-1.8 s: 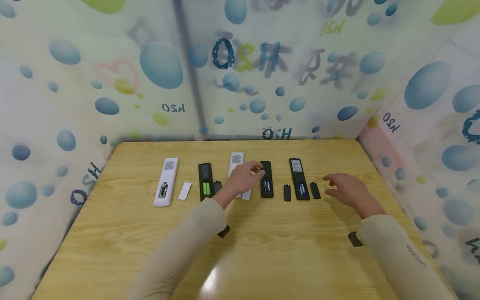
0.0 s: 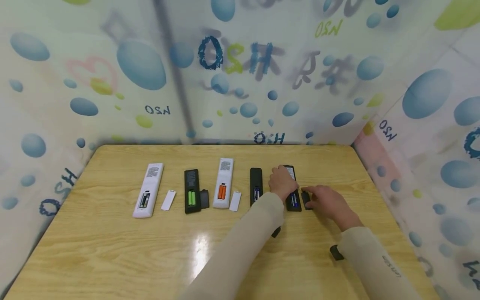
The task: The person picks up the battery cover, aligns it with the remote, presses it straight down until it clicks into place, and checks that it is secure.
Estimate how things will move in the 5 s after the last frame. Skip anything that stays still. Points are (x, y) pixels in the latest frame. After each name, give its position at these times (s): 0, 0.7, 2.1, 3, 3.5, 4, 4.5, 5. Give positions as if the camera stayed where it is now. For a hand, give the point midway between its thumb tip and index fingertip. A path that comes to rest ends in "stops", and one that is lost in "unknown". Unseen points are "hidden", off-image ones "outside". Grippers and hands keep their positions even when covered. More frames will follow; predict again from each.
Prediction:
black remote with white label: (292, 189) (294, 187) (248, 199) (242, 199) stops
black battery cover: (306, 200) (313, 203) (278, 204) (250, 210) (243, 213) (243, 217) stops
left hand: (287, 178) (289, 175) (242, 186) (237, 185) stops
right hand: (301, 197) (309, 196) (277, 196) (245, 205) (240, 206) (239, 211) stops

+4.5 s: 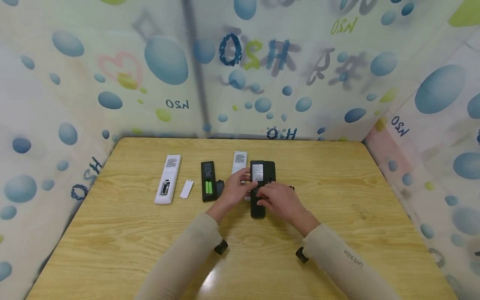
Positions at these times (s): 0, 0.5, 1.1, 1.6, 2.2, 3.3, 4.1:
right hand: (254, 201) (255, 199) (259, 195) (259, 196) (259, 199) (258, 200) (277, 189)

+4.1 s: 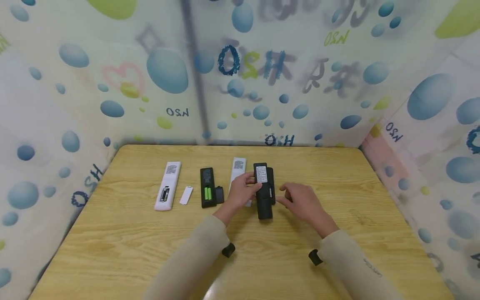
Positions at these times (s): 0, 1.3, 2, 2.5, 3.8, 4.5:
black remote with white label: (263, 191) (307, 182) (308, 182) (306, 184) (300, 178) (300, 178)
black battery cover: (265, 208) (314, 207) (312, 206) (310, 206) hidden hidden
left hand: (256, 178) (301, 180) (301, 184) (298, 187) (263, 171) (263, 174)
right hand: (275, 194) (319, 190) (319, 191) (315, 191) (287, 194) (284, 197)

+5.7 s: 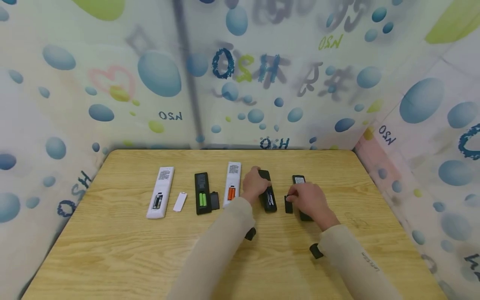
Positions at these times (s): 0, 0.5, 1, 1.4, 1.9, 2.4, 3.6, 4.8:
plain black remote: (268, 192) (266, 188) (264, 193) (260, 198) stops
black battery cover: (289, 204) (288, 200) (282, 203) (276, 206) (270, 209) (261, 210) (260, 213) (260, 214)
left hand: (261, 174) (260, 170) (259, 175) (256, 180) stops
right hand: (284, 198) (285, 194) (279, 197) (271, 199) (265, 202) (257, 202) (257, 206) (261, 201)

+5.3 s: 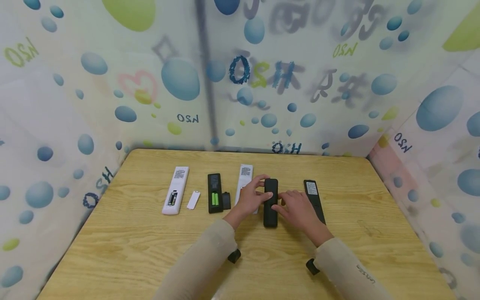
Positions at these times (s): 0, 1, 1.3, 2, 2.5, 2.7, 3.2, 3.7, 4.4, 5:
plain black remote: (271, 203) (270, 200) (270, 200) (272, 200) (283, 198) (290, 199) (291, 199) (289, 201) (284, 197) (284, 197)
black battery cover: (271, 216) (272, 215) (271, 215) (273, 215) (285, 214) (292, 214) (292, 214) (291, 214) (290, 215) hidden
left hand: (267, 185) (267, 184) (266, 184) (268, 183) (277, 183) (283, 184) (282, 183) (281, 187) (277, 185) (248, 176)
right hand: (272, 204) (269, 204) (270, 204) (271, 204) (295, 193) (303, 192) (305, 193) (302, 196) (295, 196) (267, 198)

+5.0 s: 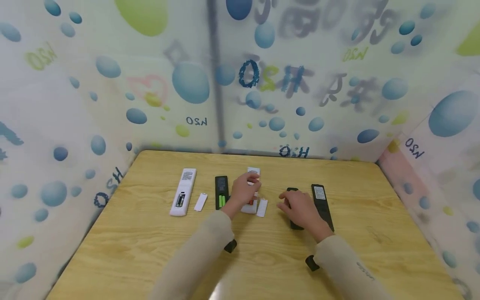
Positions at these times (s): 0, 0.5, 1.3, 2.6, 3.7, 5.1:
white remote with orange batteries: (252, 190) (252, 190) (252, 190) (256, 186) (268, 193) (269, 194)
white battery cover: (262, 208) (262, 208) (262, 208) (272, 208) (289, 211) (270, 207)
left hand: (256, 179) (246, 178) (249, 181) (252, 176) (261, 181) (262, 182)
right hand: (274, 202) (265, 203) (260, 207) (270, 201) (285, 205) (267, 200)

